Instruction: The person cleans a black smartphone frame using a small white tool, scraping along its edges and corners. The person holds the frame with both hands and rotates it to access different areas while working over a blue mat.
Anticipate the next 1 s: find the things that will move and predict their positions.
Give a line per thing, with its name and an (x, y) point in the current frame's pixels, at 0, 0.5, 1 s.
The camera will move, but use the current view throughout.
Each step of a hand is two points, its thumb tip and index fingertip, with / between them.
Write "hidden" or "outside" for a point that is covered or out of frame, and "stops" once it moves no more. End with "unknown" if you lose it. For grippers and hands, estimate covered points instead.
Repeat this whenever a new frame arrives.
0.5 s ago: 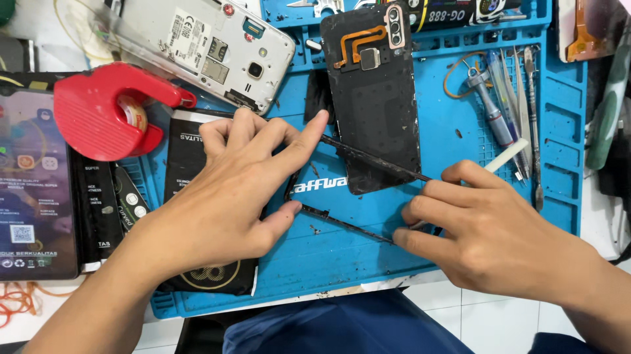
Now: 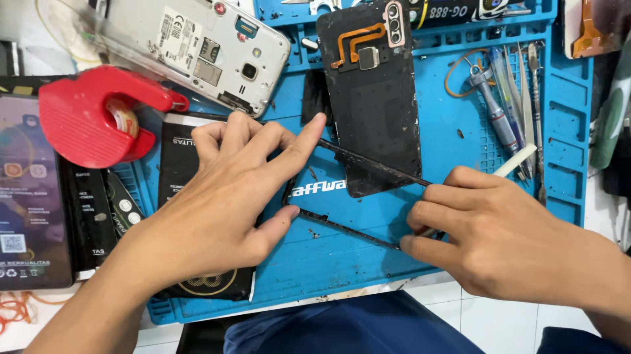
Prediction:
small white scraping tool: (508, 167) (519, 182) (531, 182)
right hand: (418, 238)/(404, 241) (421, 242)/(413, 244) (434, 248)/(427, 248)

